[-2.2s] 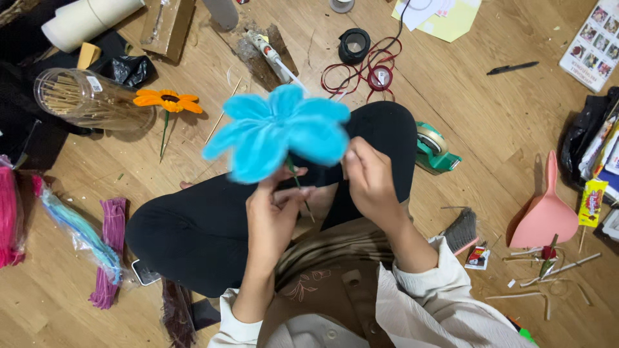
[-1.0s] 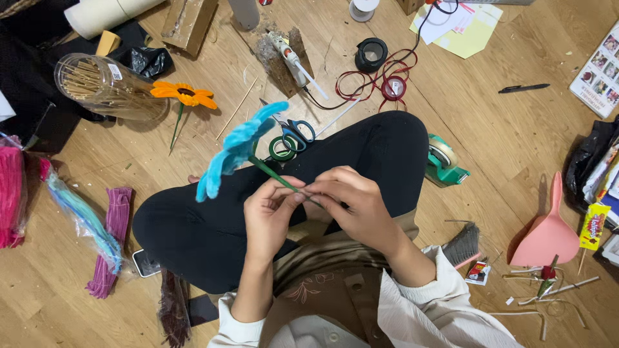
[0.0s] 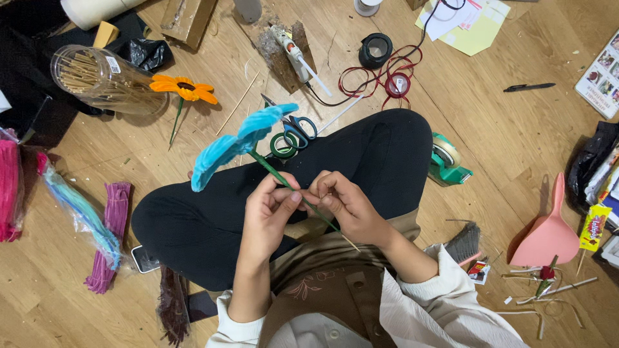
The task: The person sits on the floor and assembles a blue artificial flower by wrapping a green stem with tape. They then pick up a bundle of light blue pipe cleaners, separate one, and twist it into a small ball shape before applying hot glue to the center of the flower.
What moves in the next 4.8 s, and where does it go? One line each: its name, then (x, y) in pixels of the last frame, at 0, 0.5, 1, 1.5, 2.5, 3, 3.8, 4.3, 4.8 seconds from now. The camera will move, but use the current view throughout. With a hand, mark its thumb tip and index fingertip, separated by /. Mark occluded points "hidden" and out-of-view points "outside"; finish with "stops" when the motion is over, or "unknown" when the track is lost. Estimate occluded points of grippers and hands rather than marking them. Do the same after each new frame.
blue pipe cleaner flower: (240, 143) (235, 144) (228, 148) (267, 179) (279, 165) (264, 173) (301, 207) (295, 205) (304, 250)
left hand: (303, 197)/(303, 191) (299, 194)/(300, 189) (287, 192)/(285, 189) (288, 198)/(295, 199) (264, 210)/(267, 212) (267, 218)/(269, 221) (272, 217)/(275, 218) (278, 224)/(280, 225) (310, 241)/(312, 243)
right hand: (322, 197)/(320, 205) (316, 201)/(313, 201) (320, 162)/(332, 158) (302, 200)/(296, 194) (305, 198)/(287, 196) (318, 199)/(303, 186) (306, 230)/(298, 188) (289, 208)/(279, 197) (329, 233)/(316, 194)

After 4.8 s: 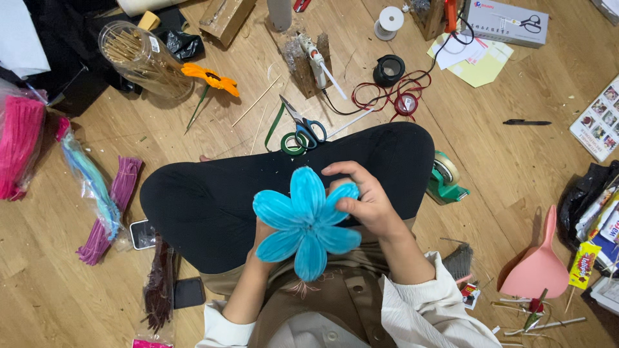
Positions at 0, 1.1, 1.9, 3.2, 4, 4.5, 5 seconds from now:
blue pipe cleaner flower: (309, 226) (320, 221) (301, 207) (303, 203) (301, 228) (312, 205) (288, 165)
left hand: (314, 222)/(315, 224) (326, 220)/(324, 217) (300, 221)/(302, 221) (283, 217)/(282, 221) (317, 223)/(310, 237) (304, 195)/(295, 216) (282, 162)/(275, 181)
right hand: (336, 208)/(327, 174) (325, 180)/(316, 169) (364, 116)/(362, 136) (333, 248)/(320, 240) (348, 239)/(325, 218) (327, 181)/(341, 199) (361, 133)/(352, 127)

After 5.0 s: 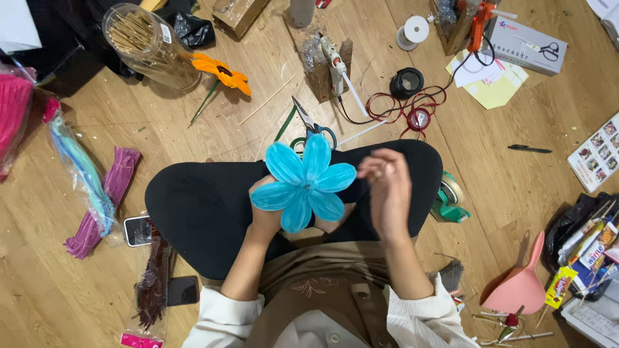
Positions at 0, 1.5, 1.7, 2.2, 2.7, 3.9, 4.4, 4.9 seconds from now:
blue pipe cleaner flower: (305, 187) (305, 192) (309, 203) (317, 213) (311, 206) (301, 190) (297, 183) (295, 191)
left hand: (299, 184)/(290, 201) (303, 193)/(299, 197) (300, 202)/(298, 205) (307, 212)/(308, 211) (313, 206)/(314, 205) (304, 194)/(302, 177) (274, 204)/(273, 192) (273, 205)/(272, 194)
right hand: (388, 167)/(376, 157) (365, 149)/(366, 142) (366, 146)/(346, 158) (319, 188)/(310, 164) (310, 202)/(325, 193) (354, 151)/(344, 141) (326, 173)/(324, 169) (331, 186)/(329, 172)

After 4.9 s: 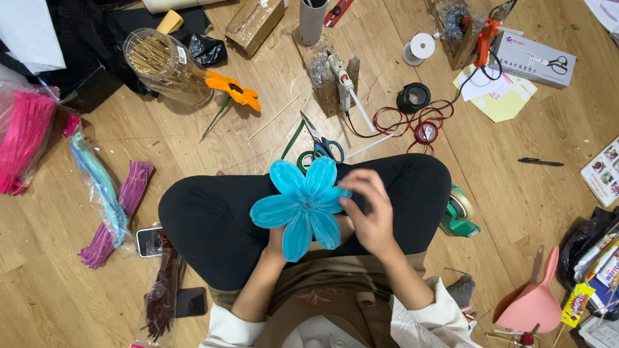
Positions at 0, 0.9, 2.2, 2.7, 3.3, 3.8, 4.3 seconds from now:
blue pipe cleaner flower: (305, 206) (317, 223) (280, 165) (271, 153) (285, 160) (294, 164) (285, 154)
left hand: (282, 219)/(281, 208) (282, 216)/(280, 207) (282, 197)/(279, 192) (269, 200)/(267, 197) (293, 168)/(289, 166) (293, 168)/(290, 168) (287, 162)/(282, 155)
right hand: (340, 203)/(339, 190) (353, 278)/(336, 237) (356, 188)/(354, 185) (329, 174)/(316, 175) (306, 160)/(308, 173) (320, 153)/(317, 170) (353, 153)/(349, 154)

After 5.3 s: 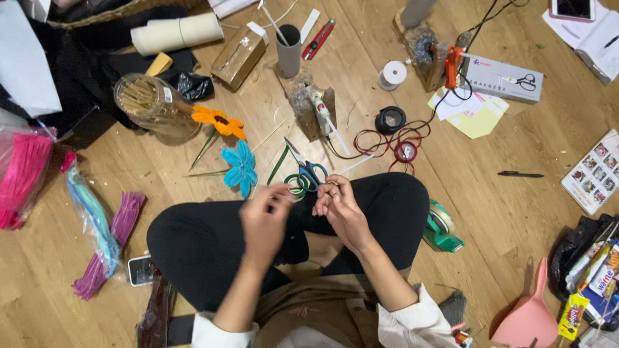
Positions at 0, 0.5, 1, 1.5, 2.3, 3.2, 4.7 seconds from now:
left hand: (292, 200)/(292, 193) (313, 235)/(316, 234) (287, 232)/(289, 238) (302, 262)/(297, 220) (124, 286)/(102, 275) (127, 273)/(118, 266) (120, 253)/(116, 252)
right hand: (337, 198)/(328, 185) (323, 228)/(327, 198) (320, 221)/(308, 218) (301, 219)/(312, 185) (322, 187)/(324, 176) (324, 207)/(320, 211) (317, 221)/(314, 227)

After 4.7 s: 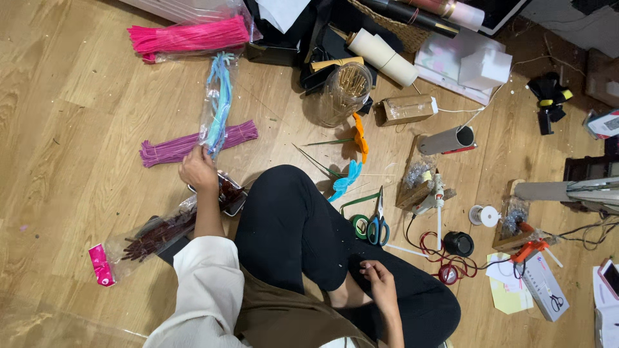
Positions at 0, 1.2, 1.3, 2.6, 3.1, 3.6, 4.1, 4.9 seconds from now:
light blue pipe cleaner bundle: (219, 106) (144, 99) (149, 91) (212, 100) (271, 145) (306, 172) (330, 190) (419, 327)
clear plastic bag with pink header and blue pipe cleaners: (216, 101) (160, 100) (174, 100) (232, 91) (250, 153) (230, 107) (210, 85) (210, 85)
single darker blue pipe cleaner: hidden (136, 74) (78, 47) hidden hidden hidden (145, 66) (145, 66)
left hand: (206, 153)/(204, 149) (104, 106)/(101, 108) (87, 100)/(85, 102) (144, 118)/(136, 110) unknown
right hand: (369, 269)/(360, 270) (371, 271)/(362, 271) (373, 272)/(365, 271) (381, 249)/(380, 242) (304, 164)/(308, 155) (256, 148)/(266, 106) (385, 237)/(386, 218) (467, 313)/(481, 313)

